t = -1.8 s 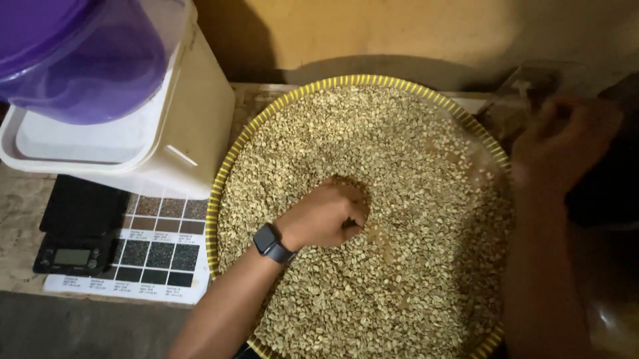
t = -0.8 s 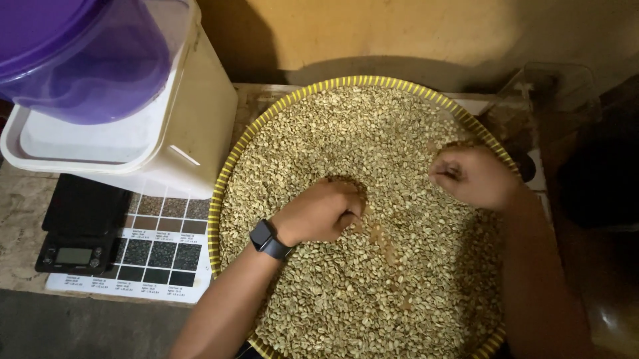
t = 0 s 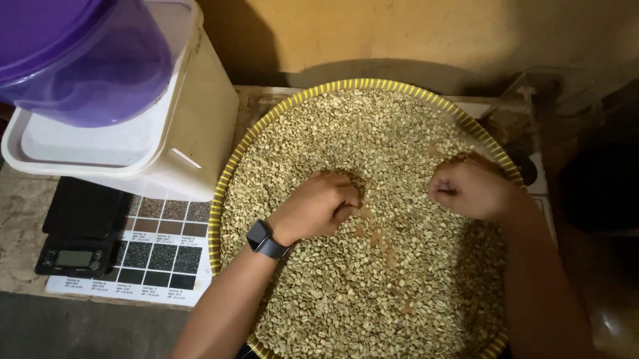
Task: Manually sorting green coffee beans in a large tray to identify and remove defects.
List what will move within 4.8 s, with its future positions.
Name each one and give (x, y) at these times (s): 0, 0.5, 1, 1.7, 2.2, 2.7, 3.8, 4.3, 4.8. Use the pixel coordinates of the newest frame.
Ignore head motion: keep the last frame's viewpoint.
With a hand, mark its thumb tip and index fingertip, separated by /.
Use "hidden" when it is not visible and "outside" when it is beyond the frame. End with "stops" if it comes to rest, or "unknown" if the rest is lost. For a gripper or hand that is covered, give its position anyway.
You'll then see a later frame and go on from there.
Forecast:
single green coffee bean: hidden (427, 176) (439, 164) (479, 151) hidden hidden hidden hidden hidden
single green coffee bean: hidden hidden hidden hidden hidden hidden (427, 172) (491, 125) hidden
left hand: (356, 210)/(356, 215) (352, 208)/(354, 205) (351, 205)/(351, 200) (351, 203)/(352, 198) (351, 202)/(352, 204) stops
right hand: (439, 198)/(433, 202) (431, 180)/(426, 178) (444, 162)/(437, 164) (487, 146)/(481, 149) (552, 119)/(548, 112) (424, 209)/(419, 203) (434, 174)/(429, 171) (495, 128)/(497, 120) (570, 118)/(572, 112)

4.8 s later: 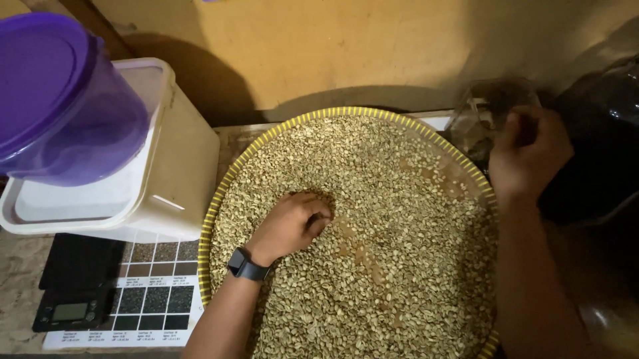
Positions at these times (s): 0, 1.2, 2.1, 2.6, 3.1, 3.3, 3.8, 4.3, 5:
left hand: (329, 221)/(330, 223) (383, 262)/(382, 206) (280, 196)/(275, 170) (378, 242)/(364, 195) (331, 164)/(324, 140) (362, 178)/(361, 152) (393, 302)/(397, 259) (333, 250)/(337, 215) (284, 261)/(252, 210)
right hand: (515, 120)/(515, 115) (399, 172)/(386, 159) (405, 172)/(392, 156) (404, 175)/(388, 158) (405, 171)/(393, 160) stops

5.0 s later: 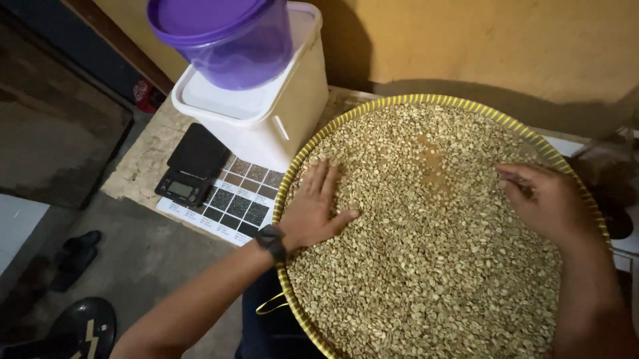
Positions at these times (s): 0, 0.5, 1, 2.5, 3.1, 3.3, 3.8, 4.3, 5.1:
left hand: (356, 211)/(340, 161) (428, 213)/(422, 170) (420, 234)/(437, 225) (453, 286)/(468, 262) (412, 197)/(429, 177) (418, 177)/(422, 158) (415, 160)/(415, 161) (404, 151)/(376, 157) (400, 166)/(393, 168)
right hand: (505, 184)/(497, 167) (504, 185)/(498, 168) (503, 184)/(495, 168) (502, 183)/(492, 166) (500, 183)/(492, 164) (500, 180)/(493, 165) (493, 186)/(489, 172) (453, 202)/(457, 204) (444, 208)/(443, 209)

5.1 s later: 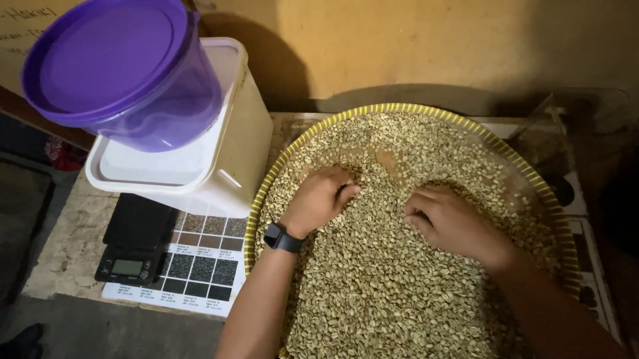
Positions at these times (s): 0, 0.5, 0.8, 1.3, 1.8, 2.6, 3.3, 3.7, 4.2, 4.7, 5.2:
left hand: (360, 188)/(353, 191) (360, 196)/(357, 193) (363, 196)/(359, 189) (362, 196)/(361, 187) (360, 199)/(359, 190) (362, 198)/(360, 193) stops
right hand: (412, 219)/(411, 220) (396, 237)/(393, 233) (401, 232)/(396, 226) (388, 236)/(385, 234) (489, 152)/(495, 154) (482, 165)/(485, 163) (566, 135)/(574, 131) (431, 194)/(427, 193) (425, 196)/(424, 193) (422, 193)/(422, 192) (465, 171)/(462, 169)

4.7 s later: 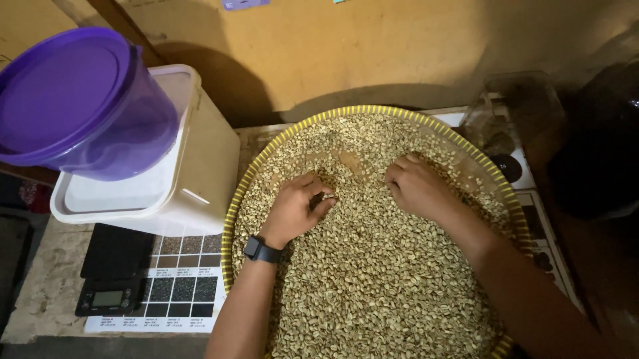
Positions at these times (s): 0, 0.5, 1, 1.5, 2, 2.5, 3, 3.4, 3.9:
single green coffee bean: hidden hidden hidden hidden hidden (395, 157) (400, 176) hidden hidden
right hand: (390, 186)/(391, 186) (418, 160)/(415, 159) (517, 110)/(512, 122) (396, 177)/(394, 181) (386, 189)/(385, 184) (398, 160)/(397, 160) (406, 174)/(404, 178) (517, 113)/(517, 109) (380, 186)/(380, 184)

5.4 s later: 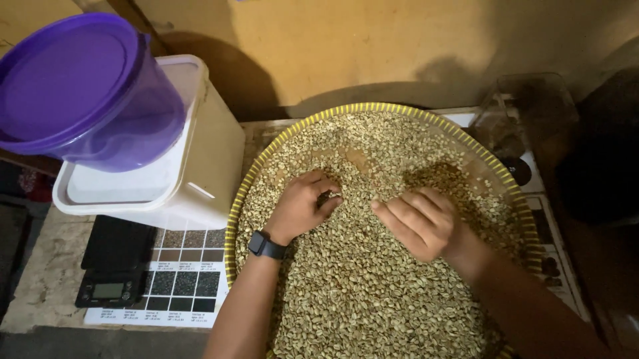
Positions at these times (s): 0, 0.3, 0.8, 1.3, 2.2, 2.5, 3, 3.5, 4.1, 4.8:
pile of green coffee beans: (381, 247) (381, 247) (381, 247) (381, 247) (382, 244) (383, 240) (383, 236) stops
single green coffee bean: (375, 204) (390, 207) hidden hidden hidden hidden hidden hidden hidden hidden
right hand: (378, 206)/(374, 208) (395, 207)/(393, 211) (517, 115)/(518, 110) (391, 185)/(390, 178) (361, 216)/(358, 214) (358, 257)/(350, 250) (366, 234)/(362, 230) (352, 272)/(342, 269) (341, 305)/(324, 284) (372, 217)/(369, 214)

